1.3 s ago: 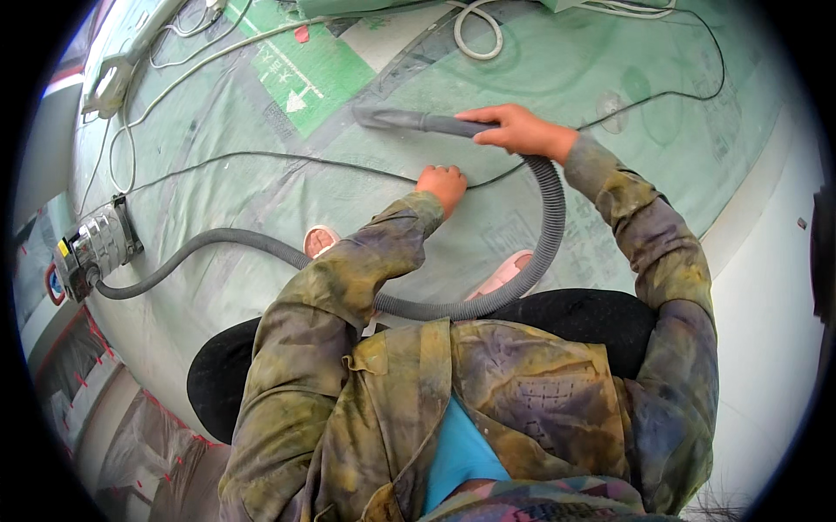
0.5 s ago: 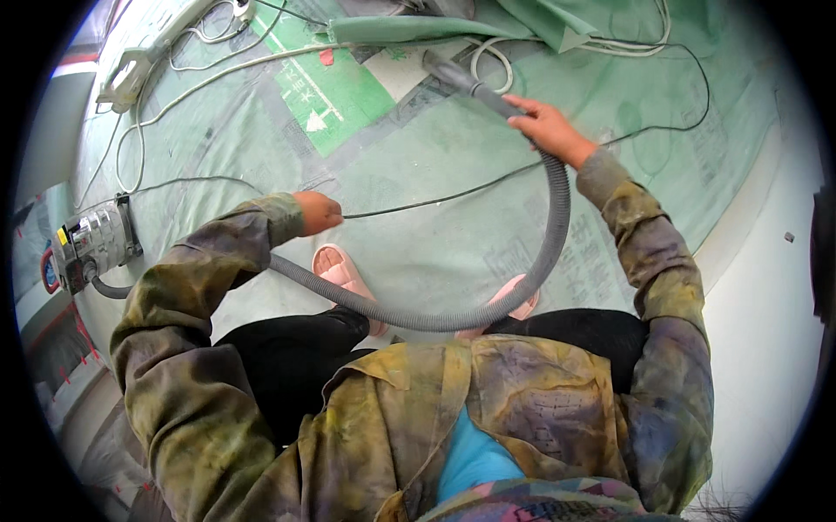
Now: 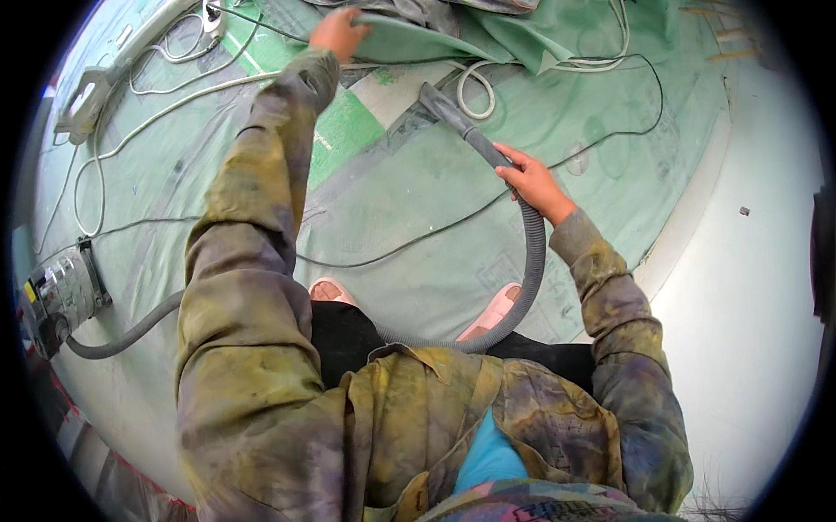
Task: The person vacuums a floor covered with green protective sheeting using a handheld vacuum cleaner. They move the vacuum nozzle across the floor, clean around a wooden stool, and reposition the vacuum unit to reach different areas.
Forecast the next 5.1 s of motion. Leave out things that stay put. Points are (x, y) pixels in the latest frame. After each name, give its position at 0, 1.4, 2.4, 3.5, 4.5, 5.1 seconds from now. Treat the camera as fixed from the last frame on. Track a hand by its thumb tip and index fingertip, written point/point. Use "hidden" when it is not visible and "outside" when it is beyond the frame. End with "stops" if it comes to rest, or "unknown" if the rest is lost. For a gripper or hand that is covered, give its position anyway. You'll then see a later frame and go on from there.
grey vacuum hose with nozzle: (533, 228) (504, 235) (455, 187) (457, 239) (383, 167) (334, 157)
green protective sheet flap: (405, 43) (391, 52) (392, 22) (348, 66) stops
white power cable: (209, 90) (209, 90) (209, 90) (209, 90) (206, 138) (162, 126)
left hand: (367, 33)/(352, 5) (346, 53)/(358, 40) outside (269, 73)/(279, 48) (235, 143)/(213, 115) (195, 140)/(176, 109)
right hand: (499, 171)/(495, 148) (476, 176)/(477, 149) (418, 120)/(418, 101) (411, 190)/(404, 163) (313, 124)/(308, 105) (267, 106)/(272, 87)

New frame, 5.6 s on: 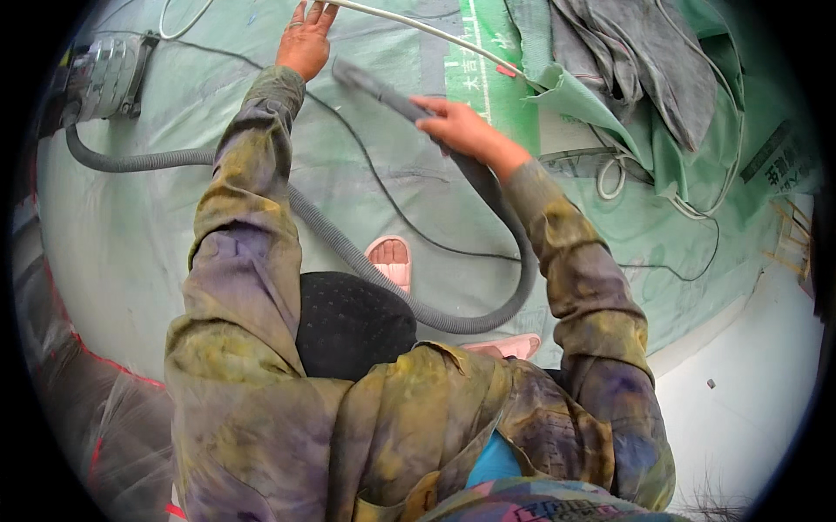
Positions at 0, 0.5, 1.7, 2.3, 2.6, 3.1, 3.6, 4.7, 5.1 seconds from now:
grey vacuum hose with nozzle: (489, 189) (514, 267) (603, 323) (617, 345) (581, 365) (603, 357) (599, 362) (594, 363) (576, 364)
black power cord: (438, 245) (438, 245) (438, 245) (448, 315) (446, 318) (459, 330) stops
white power cable: (342, 4) (372, 85) stops
left hand: (321, 32)/(335, 3) (305, 120)/(325, 99) (367, 204)/(373, 199) (420, 324)/(425, 306) (411, 326)/(434, 310) (421, 335)/(449, 324) (415, 333)/(442, 323) stops
right hand: (426, 121)/(417, 98) (449, 212)/(434, 185) (580, 285)/(568, 265) (591, 289)/(575, 270) (550, 303)/(533, 288) (584, 298)/(568, 282) (585, 309)/(567, 295) (570, 307)/(555, 289) (538, 297)/(521, 279)

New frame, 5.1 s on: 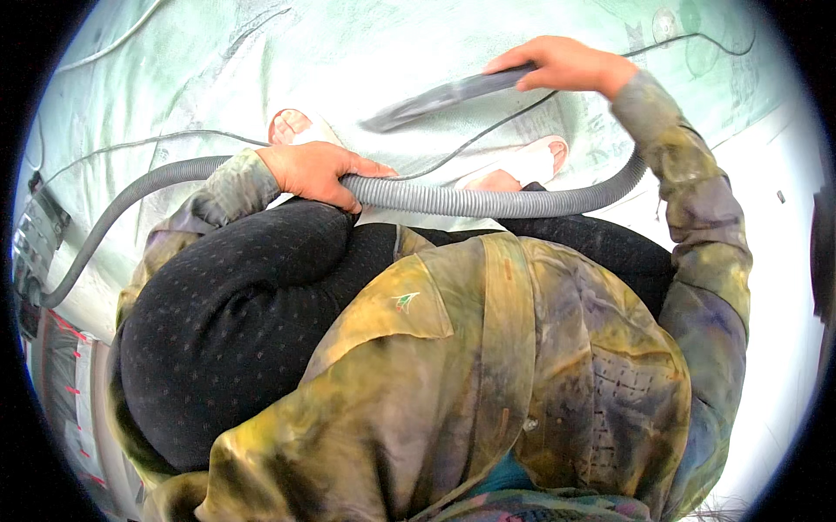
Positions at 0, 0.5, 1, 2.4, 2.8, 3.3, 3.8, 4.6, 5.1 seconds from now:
grey vacuum hose with nozzle: (620, 185) (609, 187) (697, 181) (638, 112) (459, 170) (461, 169) (438, 176) outside (671, 156)
black power cord: (418, 176) (417, 173) (436, 159) (438, 138) (439, 136) (452, 125) (437, 121) (414, 126) (673, 104)
left hand: (353, 212)/(397, 174) (351, 209)/(394, 172) (361, 201)/(403, 166) (354, 193)/(388, 153) (357, 194)/(382, 152) (353, 192)/(375, 139) (351, 184)/(366, 147) (342, 182)/(357, 149) outside
right hand: (530, 88)/(493, 69) (524, 77)/(486, 57) (666, 87)/(634, 61) outside (233, 37)/(213, 23) (217, 57)/(206, 42) (177, 45)/(176, 28) outside unknown

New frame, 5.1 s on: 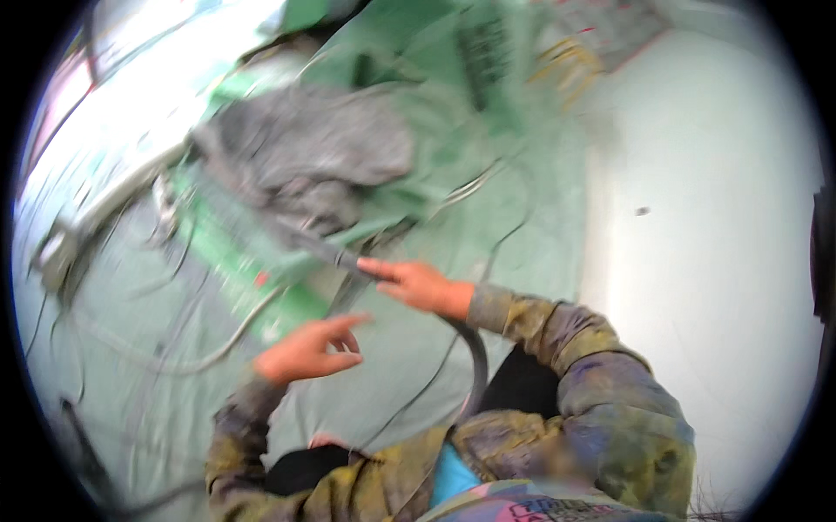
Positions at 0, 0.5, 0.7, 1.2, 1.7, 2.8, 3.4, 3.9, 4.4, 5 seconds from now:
grey vacuum hose with nozzle: (473, 342) (500, 333) (500, 339) (513, 321) (536, 365) (511, 405) (509, 427) (521, 422) (515, 412) (515, 420)
left hand: (353, 360)/(365, 323) (628, 198)/outside (521, 190)/(366, 9) unknown
right hand: (381, 292)/(362, 262) (468, 263)/(468, 234) (466, 265)/(466, 234) (491, 243)/(498, 210) (548, 341)/(544, 342) (554, 392)/(555, 395) (559, 422)/(557, 422) (561, 402)/(560, 401) (568, 402)/(567, 404) (560, 409)/(557, 410)

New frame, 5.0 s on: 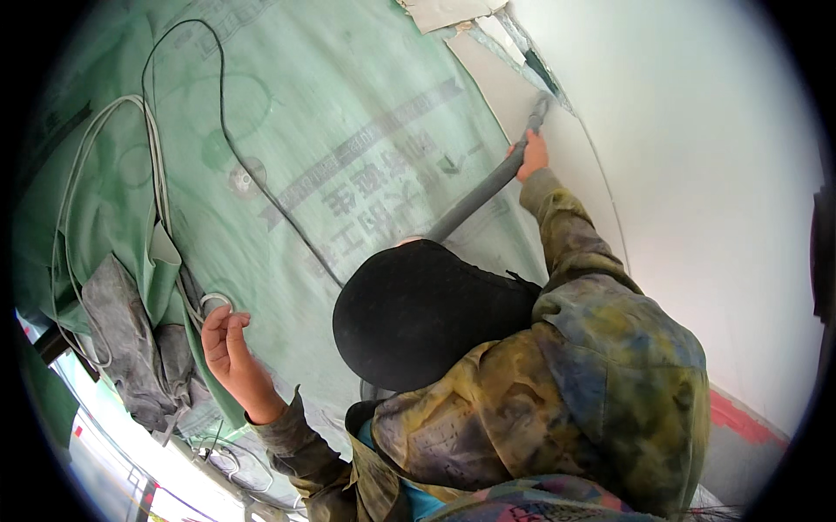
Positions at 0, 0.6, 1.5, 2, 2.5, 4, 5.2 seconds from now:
grey vacuum hose with nozzle: (486, 189) (468, 157) (503, 163) (501, 162) (546, 232) (491, 177) (414, 143)
left hand: (234, 321)/(228, 306) (240, 318)/(236, 305) (261, 301)/(257, 289) (261, 301)/(257, 289) (264, 310)/(260, 299) (355, 303)/(346, 283) (342, 317)/(335, 288)
right hand: (525, 128)/(525, 126) (520, 86)/(514, 87) (530, 88)/(525, 89) (516, 57)/(523, 47) (568, 148)/(578, 131) (432, 113)/(425, 79) (386, 45)/(387, 41)

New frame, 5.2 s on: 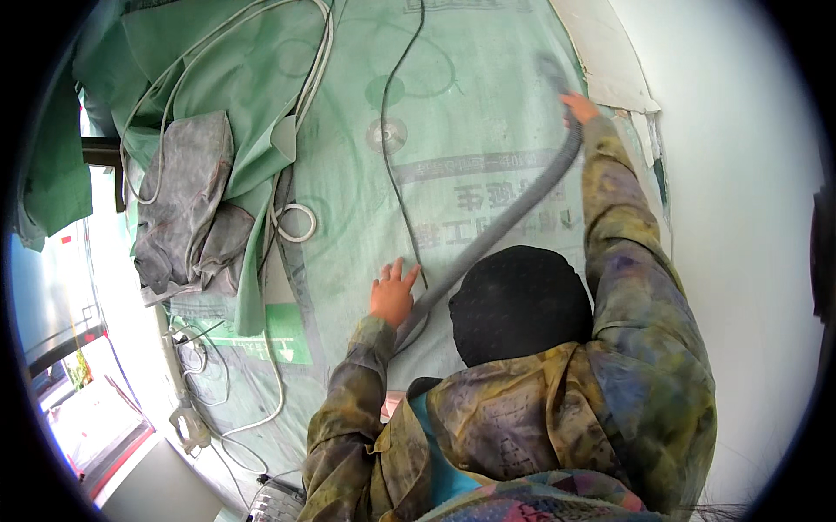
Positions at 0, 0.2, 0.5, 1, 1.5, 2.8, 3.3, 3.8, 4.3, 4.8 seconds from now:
grey vacuum hose with nozzle: (542, 187) (571, 189) (488, 173) (485, 179) (412, 187) (388, 198) (427, 184) (448, 216) (539, 175) (539, 203)
black power cord: (415, 248) (415, 248) (416, 250) (212, 380) (231, 328) (330, 272) (314, 284) (316, 312) (306, 297) (318, 234)
left hand: (407, 296)/(416, 267) (415, 279)/(411, 258) (423, 258)/(413, 257) (209, 384)/(203, 387) (247, 346)/(223, 372) (342, 279)/(330, 265) (316, 295)/(310, 279) (319, 318)/(316, 308) (298, 317)/(300, 315) (318, 256)/(313, 249)
right hand: (561, 95)/(560, 92) (589, 109)/(589, 107) (465, 86)/(467, 78) (437, 106)/(436, 93) (345, 120)/(342, 109) (315, 141)/(315, 129) (342, 149)/(336, 139) (360, 203)/(348, 195) (465, 174)/(442, 168) (477, 213)/(443, 202)

